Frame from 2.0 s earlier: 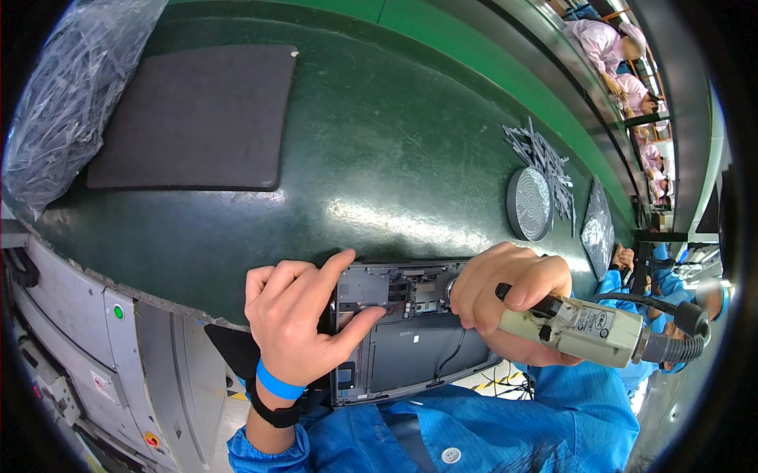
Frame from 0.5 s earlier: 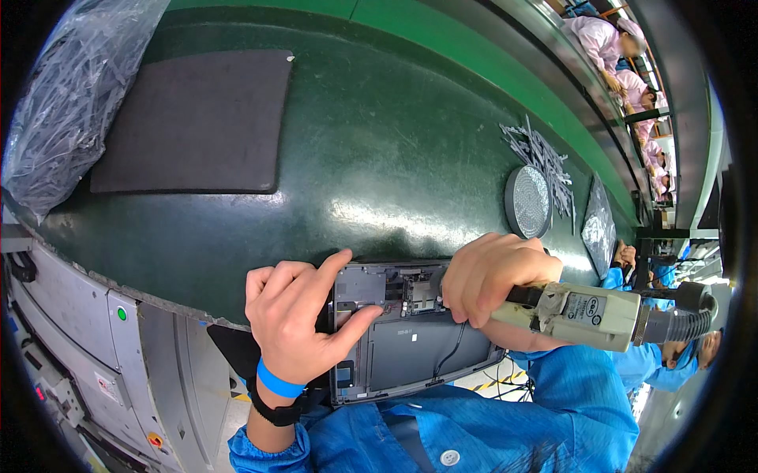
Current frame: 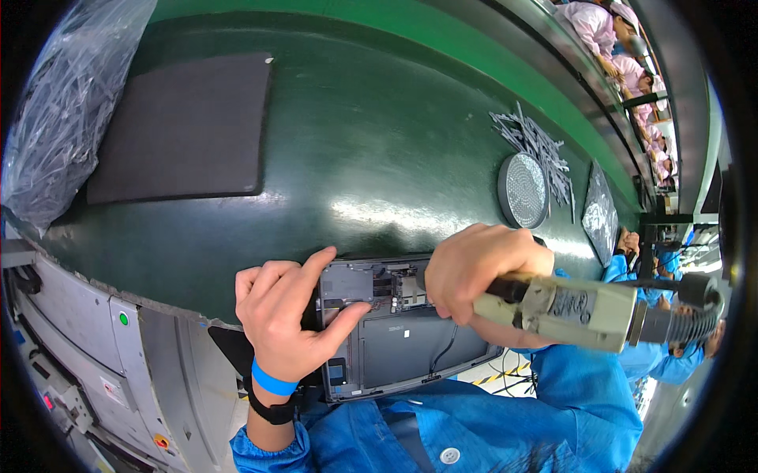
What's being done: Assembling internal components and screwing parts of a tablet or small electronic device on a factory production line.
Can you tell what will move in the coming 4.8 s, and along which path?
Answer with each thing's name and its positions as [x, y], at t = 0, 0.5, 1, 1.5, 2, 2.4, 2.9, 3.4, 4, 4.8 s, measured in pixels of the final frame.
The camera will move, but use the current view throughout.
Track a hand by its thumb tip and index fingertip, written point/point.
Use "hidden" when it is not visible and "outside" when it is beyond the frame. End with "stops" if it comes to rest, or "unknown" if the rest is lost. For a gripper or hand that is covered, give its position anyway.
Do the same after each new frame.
open tablet chassis: [403, 328] [418, 320] [426, 314] stops
white electric screwdriver: [547, 307] [620, 212] [604, 213] [596, 211] [564, 215] [549, 212] [549, 215] [552, 208] [560, 205] [564, 191]
left hand: [362, 311]/[329, 258] [356, 308]/[322, 257] [316, 321]/[277, 261] [256, 368]/[260, 349] [152, 323]/[118, 305] [138, 318]/[111, 319] [148, 314]/[128, 317] [150, 316]/[124, 313] [148, 310]/[127, 313] [152, 310]/[123, 304]
right hand: [495, 345]/[462, 298] [652, 201]/[635, 188] [627, 197]/[620, 200] [619, 195]/[609, 192] [575, 193]/[572, 185] [560, 193]/[558, 174] [563, 189]/[560, 188] [569, 183]/[565, 174] [580, 180]/[569, 173] [575, 176]/[565, 166]

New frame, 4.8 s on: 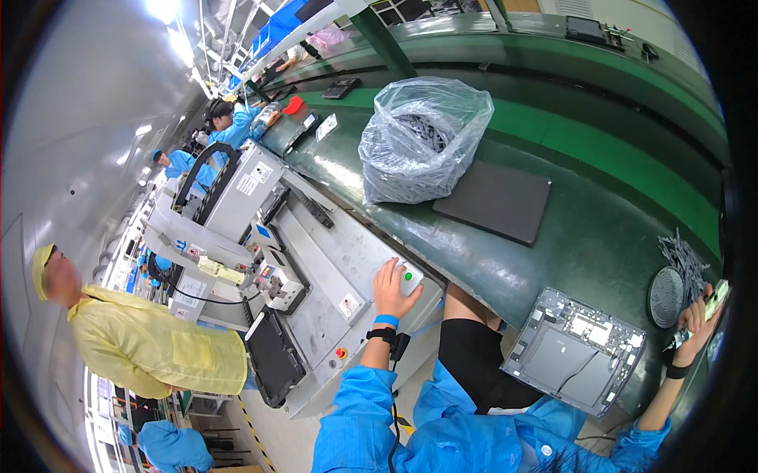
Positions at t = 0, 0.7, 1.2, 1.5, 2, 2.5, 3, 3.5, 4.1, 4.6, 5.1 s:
open tablet chassis: [576, 350] [576, 350] [576, 350] [571, 365] [581, 359] [590, 347] [571, 362] [584, 355] [569, 361] [561, 354] [543, 347]
white electric screwdriver: [705, 315] [707, 308] [704, 299] [703, 302] [701, 301] [701, 300] [702, 301] [704, 301] [705, 301] [709, 303] hidden
black foam pad: hidden hidden hidden [624, 386] [617, 436] [616, 434] [585, 471] [590, 470] outside [566, 454] [585, 391]
left hand: [419, 285]/[405, 270] [419, 287]/[406, 277] [475, 336]/[475, 317] [492, 370]/[506, 343] [468, 362]/[504, 349] [476, 361]/[510, 348] [451, 367]/[476, 347] [452, 371]/[487, 349] [444, 371]/[470, 346] [442, 371]/[464, 341] [484, 383]/[494, 356]

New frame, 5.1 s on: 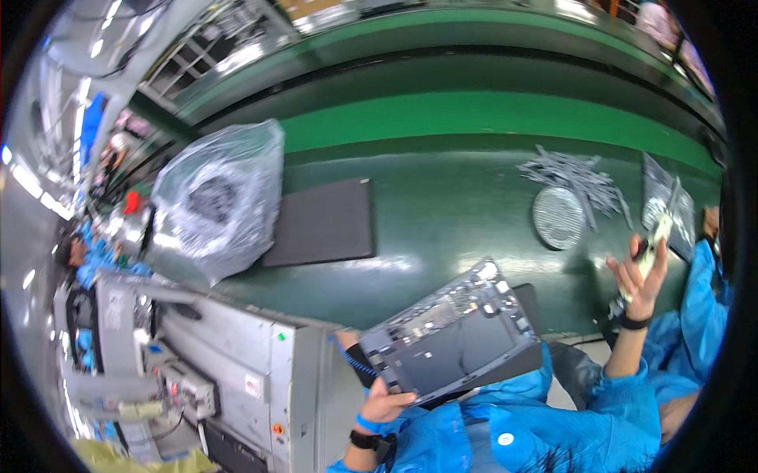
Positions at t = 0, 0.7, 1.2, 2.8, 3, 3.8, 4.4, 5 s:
white electric screwdriver: [646, 254] [646, 301] [651, 283] stops
black foam pad: [525, 343] [508, 360] [509, 365] [351, 295] [364, 293] [380, 280] [391, 271] [366, 292]
left hand: [413, 393]/[408, 363] [363, 349]/[379, 328] [387, 359]/[387, 344] [314, 355]/[341, 336] [314, 341]/[344, 333] [326, 356]/[335, 341] [370, 339]/[375, 306] [358, 365]/[360, 323]
right hand: [660, 237]/[636, 253] [671, 291]/[652, 279] [669, 284]/[653, 272] [521, 370]/[512, 297] [519, 386]/[534, 298] [507, 383]/[529, 300] [526, 331]/[526, 293] [529, 354]/[535, 300]

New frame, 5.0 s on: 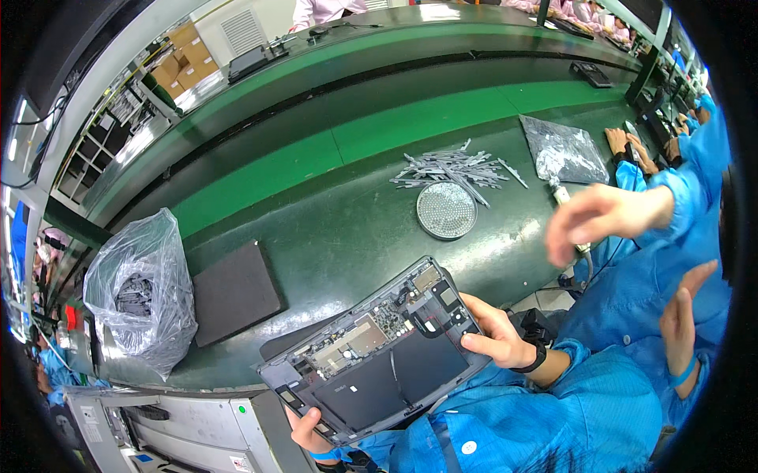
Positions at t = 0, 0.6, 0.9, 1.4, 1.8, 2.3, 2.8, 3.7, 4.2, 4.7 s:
open tablet chassis: [377, 352] [378, 341] [357, 229] [362, 113] [287, 159] stops
black foam pad: [284, 344] [290, 327] hidden hidden hidden hidden hidden hidden hidden hidden
left hand: [310, 411]/[297, 374] [311, 389]/[300, 361] [287, 402]/[283, 382] outside outside outside stops
right hand: [461, 342]/[446, 294] [458, 326]/[447, 280] [423, 188]/[410, 166] [406, 87]/[400, 88] [263, 367]/[244, 359] [290, 413]/[251, 413] [297, 412]/[259, 414] [297, 412]/[258, 414] [297, 412]/[258, 414] [290, 411]/[256, 415]

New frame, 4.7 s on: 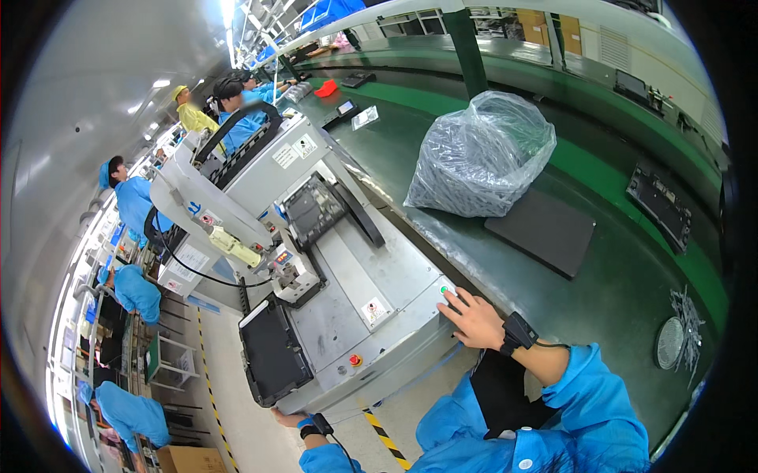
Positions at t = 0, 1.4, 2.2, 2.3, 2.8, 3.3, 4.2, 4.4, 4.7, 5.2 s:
open tablet chassis: [313, 210] [313, 210] [360, 283] [364, 284] [363, 283] [363, 285] [356, 285] [358, 282] [355, 282] [346, 284]
left hand: [269, 408]/[273, 401] [303, 277]/[299, 291] [318, 287]/[315, 295] [319, 289]/[316, 296] [319, 289]/[317, 295] [326, 289]/[320, 301] [316, 286]/[310, 295] [316, 286]/[310, 293] [315, 284]/[316, 286] [312, 291]/[313, 275]
right hand: [459, 330]/[442, 304] [471, 303]/[468, 298] [475, 299]/[471, 299] [477, 299]/[472, 299] [480, 295]/[475, 295] [482, 298]/[477, 298] [473, 294]/[467, 295] [476, 294]/[471, 295] [478, 295]/[472, 296] [551, 286]/[566, 257]

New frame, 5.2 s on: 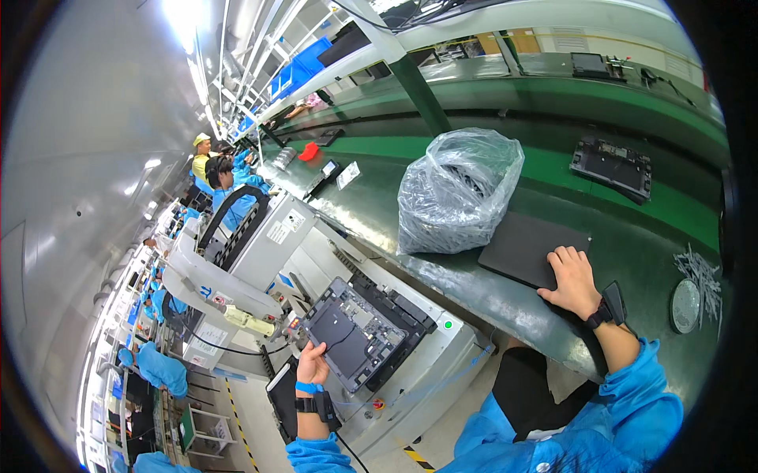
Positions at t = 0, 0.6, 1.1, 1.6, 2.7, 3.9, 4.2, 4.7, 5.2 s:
black foam pad: [533, 251] [601, 298] hidden hidden hidden hidden hidden hidden hidden
open tablet chassis: [353, 333] [530, 339] [567, 321] [583, 326] [605, 373] [594, 377] [592, 376] stops
left hand: [326, 344]/[324, 330] [501, 370]/[496, 335] [499, 325]/[492, 326] [523, 333]/[518, 305] [536, 360]/[533, 302] [521, 351]/[521, 301] [519, 340]/[514, 297] [515, 348]/[519, 303] [506, 346]/[513, 305]
right hand: [545, 292]/[553, 261] [580, 392]/[602, 349] [606, 367]/[631, 337] [627, 360]/[649, 324] [689, 326]/[677, 267] [672, 356]/[674, 278] [675, 358]/[669, 281] [671, 347]/[666, 280] [680, 335]/[663, 275]

